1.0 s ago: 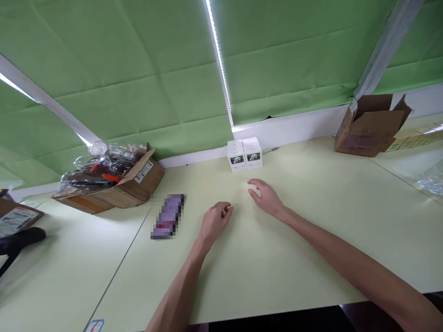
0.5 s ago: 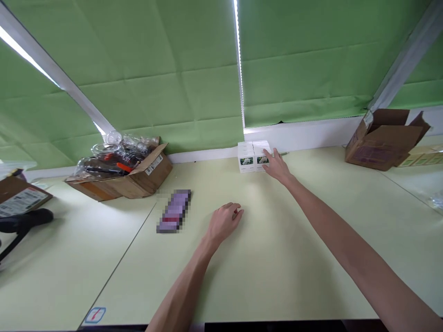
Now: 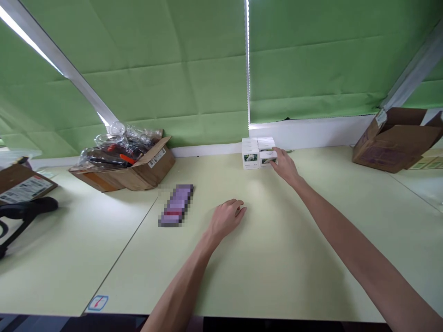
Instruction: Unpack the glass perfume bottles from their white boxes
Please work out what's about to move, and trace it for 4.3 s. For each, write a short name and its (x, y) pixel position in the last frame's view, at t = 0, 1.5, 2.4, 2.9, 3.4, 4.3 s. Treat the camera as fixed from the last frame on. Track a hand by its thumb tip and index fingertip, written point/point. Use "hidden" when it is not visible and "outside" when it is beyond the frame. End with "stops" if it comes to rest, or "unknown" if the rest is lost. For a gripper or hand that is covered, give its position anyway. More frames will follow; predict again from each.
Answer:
white perfume box: (268, 158) (253, 204) (255, 210) (252, 210) (255, 210) (264, 191)
left hand: (242, 208)/(243, 209) (260, 215)/(248, 195) (262, 219)/(250, 197) (262, 218)/(248, 197) (259, 219)/(250, 199) (270, 203)/(262, 179)
right hand: (271, 161)/(270, 150) (252, 200)/(244, 189) (263, 213)/(268, 211) (266, 208)/(271, 207) (266, 215)/(268, 214) (276, 190)/(270, 192)

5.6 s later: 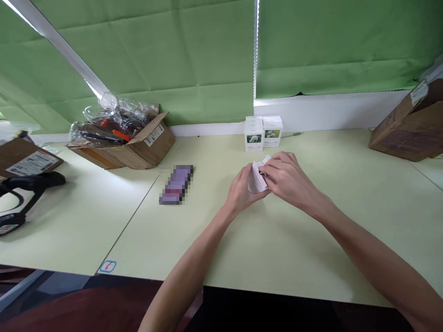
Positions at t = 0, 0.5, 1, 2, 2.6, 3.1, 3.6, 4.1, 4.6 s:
left hand: (268, 190)/(255, 163) (270, 194)/(262, 168) (269, 193)/(260, 166) (269, 193)/(259, 166) (268, 195)/(263, 169) stops
right hand: (267, 173)/(259, 178) (278, 180)/(282, 191) (276, 183)/(270, 189) (276, 182)/(270, 189) (276, 184)/(271, 191) (272, 183)/(269, 190) (273, 185)/(270, 192) (274, 185)/(270, 191) (273, 179)/(267, 183)

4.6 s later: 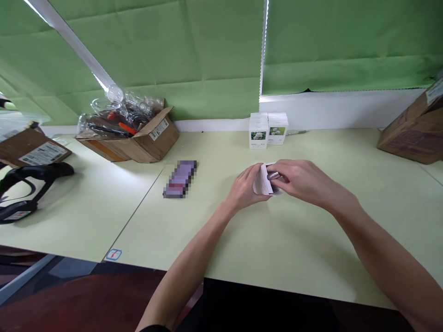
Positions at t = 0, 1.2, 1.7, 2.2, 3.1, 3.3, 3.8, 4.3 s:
white cardboard insert: hidden (265, 175) (268, 181) (269, 179) (274, 175) (279, 173) (274, 176) (274, 177)
left hand: (269, 193)/(265, 165) (270, 192)/(262, 163) (267, 194)/(268, 167) (265, 199)/(265, 177) (264, 199)/(266, 173) (263, 199)/(265, 173) (278, 197)/(271, 168) (274, 200)/(268, 167)
right hand: (277, 177)/(270, 180) (274, 177)/(270, 183) (277, 184)/(276, 192) (270, 188)/(273, 191) (285, 178)/(289, 186) (296, 175)/(299, 184) (290, 176)/(295, 187) (289, 175)/(292, 186)

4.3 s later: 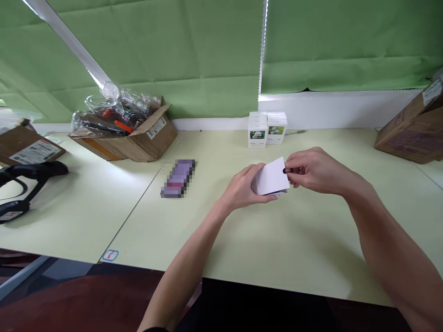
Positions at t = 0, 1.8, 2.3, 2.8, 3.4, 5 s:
white perfume box: (259, 184) (227, 161) (223, 166) stops
white cardboard insert: (273, 176) (225, 155) (219, 159) stops
left hand: (274, 199)/(268, 166) (242, 167)/(214, 145) (243, 170)/(206, 138) (249, 171)/(220, 143) (276, 194)/(278, 192) (273, 198)/(275, 194)

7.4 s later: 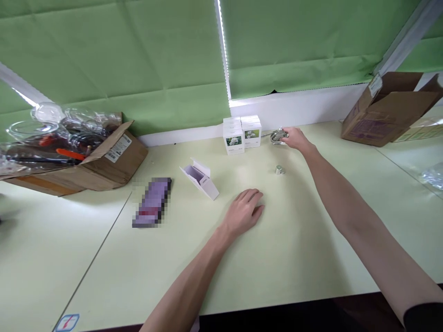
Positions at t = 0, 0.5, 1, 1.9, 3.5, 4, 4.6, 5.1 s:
clear bottle cap: (279, 170) (278, 170) (278, 151) (275, 145) stops
small metal spray nozzle: hidden hidden (283, 172) (283, 172) hidden (282, 148) (281, 146) hidden
left hand: (261, 206)/(264, 197) (262, 205)/(265, 199) (262, 207)/(264, 199) (262, 206)/(265, 200) (262, 206)/(265, 200) (262, 206)/(265, 200) (262, 206)/(265, 200) (219, 182)/(204, 166)
right hand: (282, 139)/(279, 134) (279, 166)/(279, 158) (279, 152)/(275, 151) (282, 149)/(281, 154) unknown

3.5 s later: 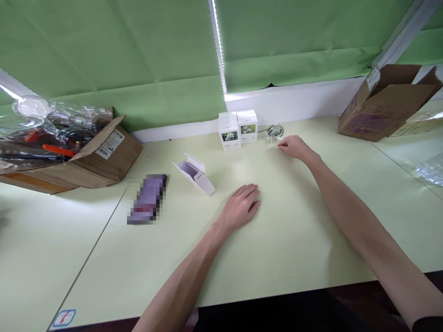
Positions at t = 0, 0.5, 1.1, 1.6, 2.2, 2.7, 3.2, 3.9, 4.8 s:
white perfume box: (197, 176) (197, 176) (197, 176) (197, 176) (203, 166) (219, 174) (221, 173) (210, 170) (195, 165)
white cardboard insert: (190, 169) (190, 169) (190, 169) (195, 166) (201, 163) (225, 170) (223, 170) (228, 152) (243, 143)
left hand: (258, 202)/(261, 195) (258, 201)/(261, 195) (258, 202)/(261, 195) (213, 177)/(196, 161) (216, 178)/(189, 157) (225, 184)/(214, 163) (225, 184)/(215, 162) (221, 178)/(200, 156) (206, 181)/(185, 162)

